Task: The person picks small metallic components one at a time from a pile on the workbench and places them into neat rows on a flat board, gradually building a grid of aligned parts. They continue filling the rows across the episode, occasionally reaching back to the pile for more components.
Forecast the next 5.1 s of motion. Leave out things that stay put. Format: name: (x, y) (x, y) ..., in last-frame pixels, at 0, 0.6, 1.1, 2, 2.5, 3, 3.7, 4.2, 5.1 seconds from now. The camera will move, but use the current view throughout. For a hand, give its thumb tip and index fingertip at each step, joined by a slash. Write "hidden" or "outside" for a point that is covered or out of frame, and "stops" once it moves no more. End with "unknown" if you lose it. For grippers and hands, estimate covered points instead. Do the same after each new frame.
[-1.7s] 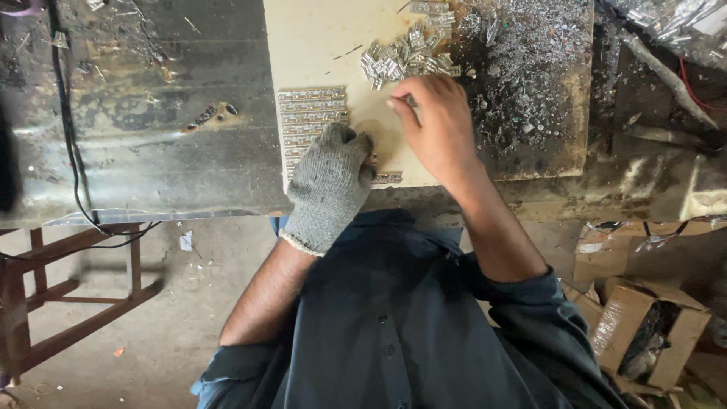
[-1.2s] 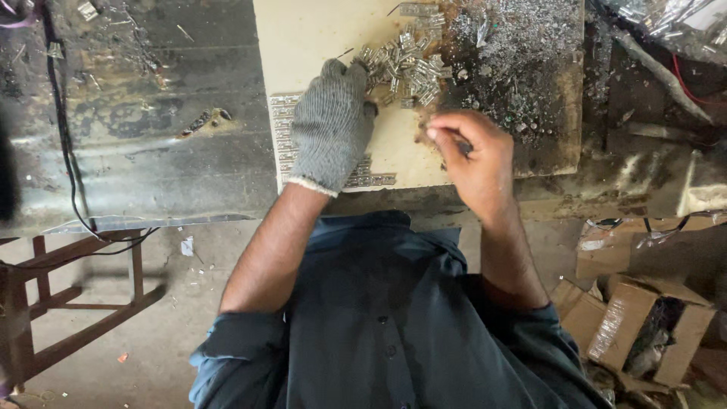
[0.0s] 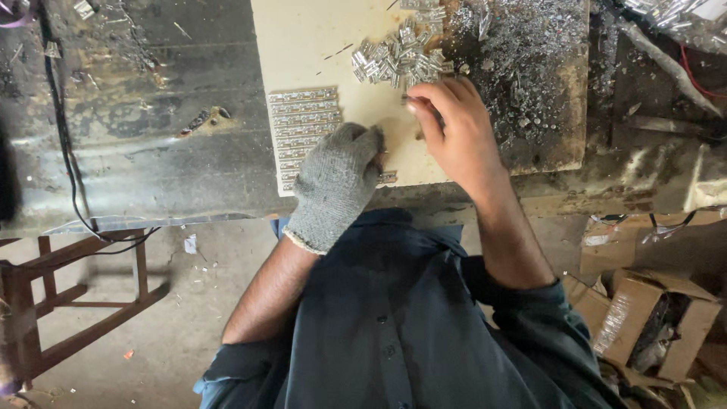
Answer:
small metal component: (406, 100) (397, 163) (389, 168) stops
small metal component: hidden hidden hidden (445, 109) (379, 135) (387, 126) (380, 158) stops
small metal component: hidden hidden hidden hidden (294, 93) (356, 137) (350, 130) stops
small metal component: hidden hidden hidden hidden hidden hidden hidden (393, 77) (439, 102)
left hand: (375, 158)/(379, 138) (359, 180)/(356, 151) (375, 193)/(367, 156) (385, 74)/(386, 56) (298, 103)/(308, 85) (349, 149)/(352, 121) (304, 128)/(300, 99) (358, 86)/(360, 58) (363, 153)/(370, 126)
right hand: (411, 105)/(411, 95) (405, 163)/(407, 159) (409, 156)/(407, 147) (440, 125)/(441, 108) (384, 141)/(380, 132) (398, 132)/(388, 116) (374, 110)/(369, 96) (393, 75)/(399, 68) (443, 102)/(448, 95)

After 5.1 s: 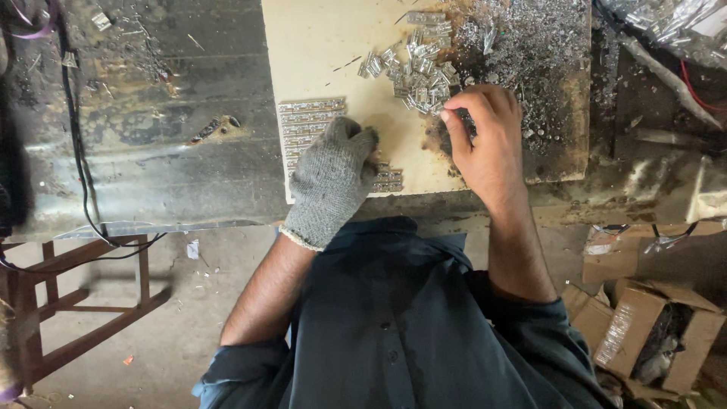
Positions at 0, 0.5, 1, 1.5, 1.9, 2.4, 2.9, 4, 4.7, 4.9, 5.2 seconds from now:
small metal component: (444, 112) (383, 142) (370, 146) stops
small metal component: hidden hidden hidden (427, 133) (439, 121) (423, 117) (369, 101) hidden hidden hidden hidden
small metal component: hidden hidden hidden hidden hidden hidden hidden (384, 74) (395, 98) (391, 101) (384, 101)
small metal component: hidden hidden hidden hidden hidden hidden hidden hidden (312, 104) (358, 101) (357, 101)
left hand: (368, 162)/(375, 135) (339, 172)/(344, 151) (325, 171)/(328, 151) (384, 104)/(393, 83) (361, 98)/(366, 77) (353, 131)/(355, 107) (266, 145)/(270, 121) (365, 77)/(364, 43) (316, 106)/(310, 92) (350, 108)/(352, 89) (342, 116)/(340, 85)
right hand: (447, 113)/(453, 105) (389, 143)/(391, 138) (408, 128)/(405, 117) (428, 141)/(430, 124) (444, 121)/(445, 113) (422, 123)/(430, 111) (375, 110)/(369, 95) (389, 78)/(395, 72) (399, 96)/(404, 88) (393, 100)/(394, 89) (388, 100)/(391, 94)

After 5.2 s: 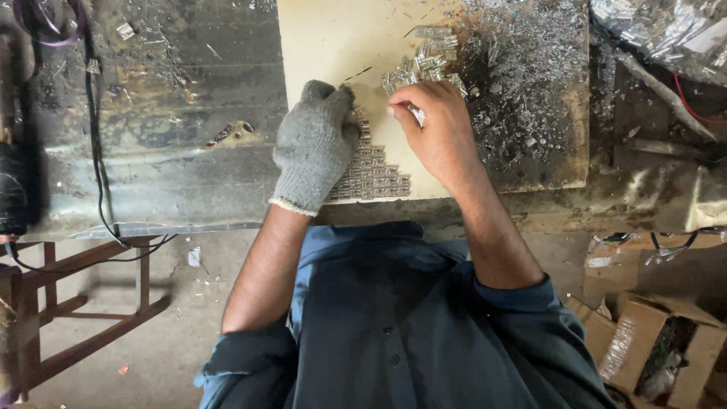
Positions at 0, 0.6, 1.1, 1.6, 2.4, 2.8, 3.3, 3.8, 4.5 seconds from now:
small metal component: (391, 110) (381, 135) (377, 138) stops
small metal component: hidden hidden hidden hidden hidden hidden hidden (368, 202) (347, 219)
left hand: (349, 125)/(347, 95) (343, 135)/(335, 100) (316, 125)/(307, 109) (244, 137)/(231, 122) (247, 138)/(232, 121) (248, 137)/(232, 121) (293, 196)/(284, 182) (364, 231)/(367, 199) (355, 234)/(354, 202)
right hand: (394, 110)/(397, 105) (392, 136)/(392, 131) (387, 138)/(386, 133) (393, 138)/(386, 132) (378, 111)/(382, 112) (381, 114)/(363, 105) (402, 179)/(405, 168) (377, 199)/(390, 194) (404, 179)/(416, 172)

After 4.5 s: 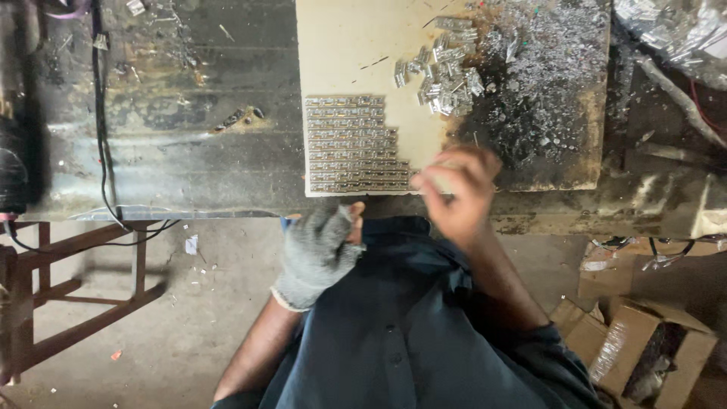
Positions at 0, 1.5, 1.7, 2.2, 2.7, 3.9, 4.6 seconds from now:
small metal component: (353, 211) (311, 148) (328, 144) (412, 159) (415, 164) stops
small metal component: hidden hidden (438, 114) (436, 113) (439, 140) (418, 145) (414, 155)
left hand: (360, 228)/(361, 195) (311, 151)/(310, 145) (323, 154)/(324, 146) (406, 174)/(407, 151) (319, 155)/(315, 147) (246, 134)/(238, 119) (248, 137)/(239, 121)
right hand: (411, 174)/(424, 167) (424, 139)/(420, 129) (439, 126)/(444, 115) (434, 120)/(440, 113) (437, 145)/(444, 136) (427, 147)/(425, 142) (422, 165)/(422, 157)

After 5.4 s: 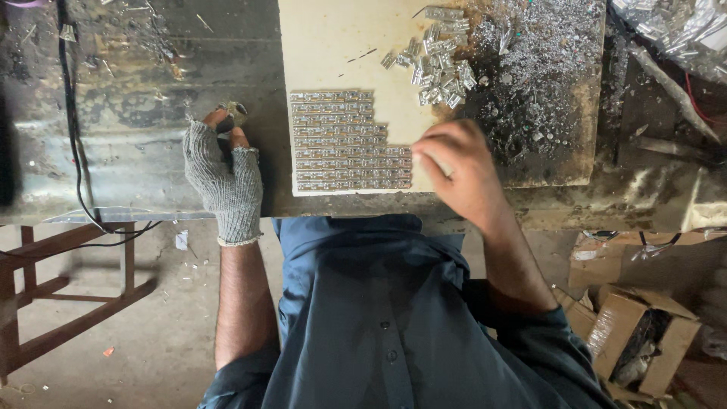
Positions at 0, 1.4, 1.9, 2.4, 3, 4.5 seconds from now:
small metal component: hidden hidden (422, 84) (423, 96) (379, 106) hidden
left hand: (234, 131)/(224, 115) (302, 103)/(302, 97) (344, 109)/(348, 96) (370, 124)/(369, 85) (300, 111)/(292, 87) (383, 140)/(386, 111)
right hand: (419, 154)/(418, 147) (397, 136)/(396, 132) (420, 93)/(428, 82) (422, 101)/(433, 95) (388, 103)/(384, 99) (413, 118)/(417, 111)

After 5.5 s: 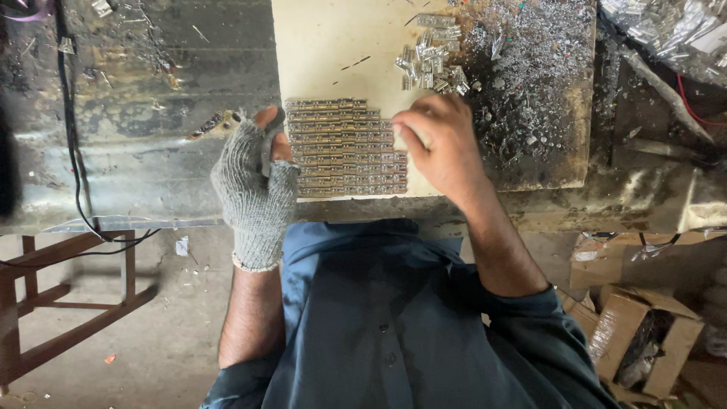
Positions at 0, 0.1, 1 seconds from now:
left hand: (282, 135)/(272, 109) (290, 122)/(287, 97) (365, 95)/(366, 84)
right hand: (398, 130)/(399, 123) (408, 112)/(409, 105) (448, 114)/(451, 102)

